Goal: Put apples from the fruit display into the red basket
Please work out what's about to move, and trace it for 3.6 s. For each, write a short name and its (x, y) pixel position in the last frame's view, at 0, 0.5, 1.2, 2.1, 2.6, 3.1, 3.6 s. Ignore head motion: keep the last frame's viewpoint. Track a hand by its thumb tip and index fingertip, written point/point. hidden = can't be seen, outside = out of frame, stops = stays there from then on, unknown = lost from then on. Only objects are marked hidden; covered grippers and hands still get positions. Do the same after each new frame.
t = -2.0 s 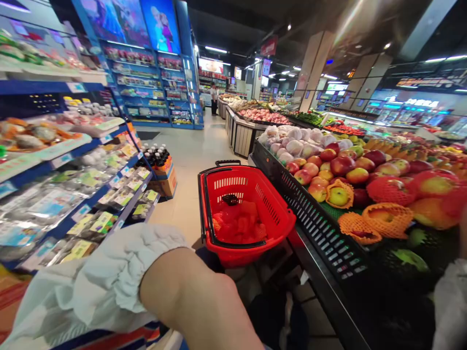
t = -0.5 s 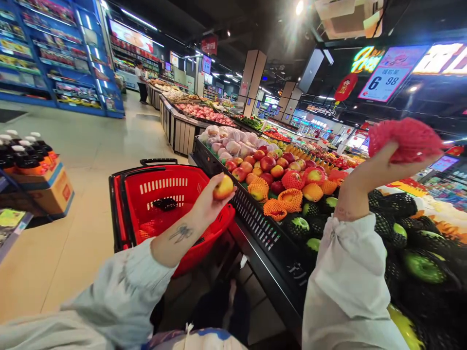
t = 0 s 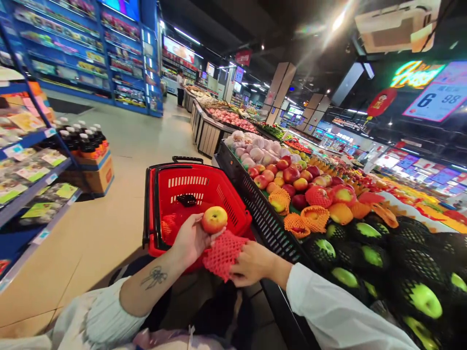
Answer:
yellow-red apple: (215, 220) (230, 227) (234, 242) (229, 243) (227, 241) (267, 175) (293, 195)
pink foam fruit net: (224, 255) (240, 237) (232, 240) (229, 241) (226, 238) (269, 176) (297, 193)
left hand: (206, 214)/(219, 213) (229, 223)/(231, 216) unknown
right hand: (230, 270)/(229, 264) (231, 250)/(227, 244) (225, 260)/(233, 237) (225, 270)/(229, 239) (224, 264)/(225, 236) (224, 253)/(214, 251) (233, 249)/(223, 250)

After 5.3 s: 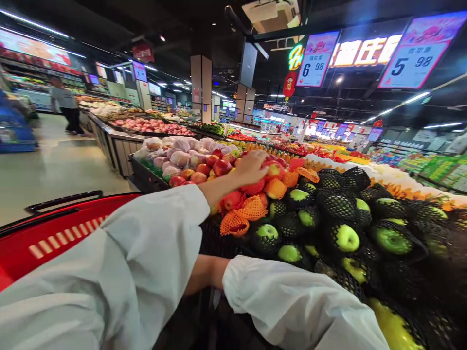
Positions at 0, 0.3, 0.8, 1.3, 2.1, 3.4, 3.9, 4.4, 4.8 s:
orange foam fruit net: hidden hidden hidden hidden (165, 235) (189, 223) (162, 285) (167, 264) (150, 298)
red apple: (188, 189) (188, 189) (188, 189) (188, 189) (188, 189) hidden (196, 180) (189, 178) (108, 278)
left hand: (265, 168)/(268, 161) (169, 180)/(170, 177) unknown

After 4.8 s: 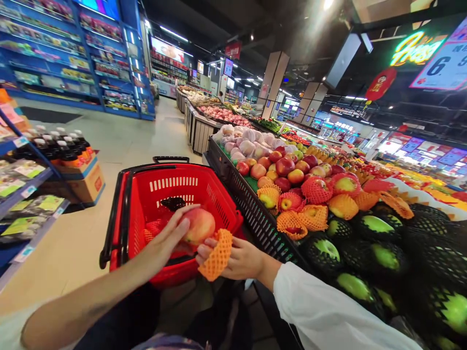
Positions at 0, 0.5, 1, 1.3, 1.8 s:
orange foam fruit net: (217, 255) (218, 256) (182, 253) (200, 266) (202, 268)
red apple: (197, 226) (195, 255) (176, 255) (192, 268) (198, 270)
left hand: (192, 217)/(198, 210) (207, 282)/(198, 234) (163, 273)/(187, 231) (197, 297)/(200, 243) (199, 291)/(199, 242)
right hand: (213, 266)/(198, 258) (212, 269)/(203, 256) (210, 269)/(201, 246) (214, 264)/(208, 254) (209, 278)/(209, 266)

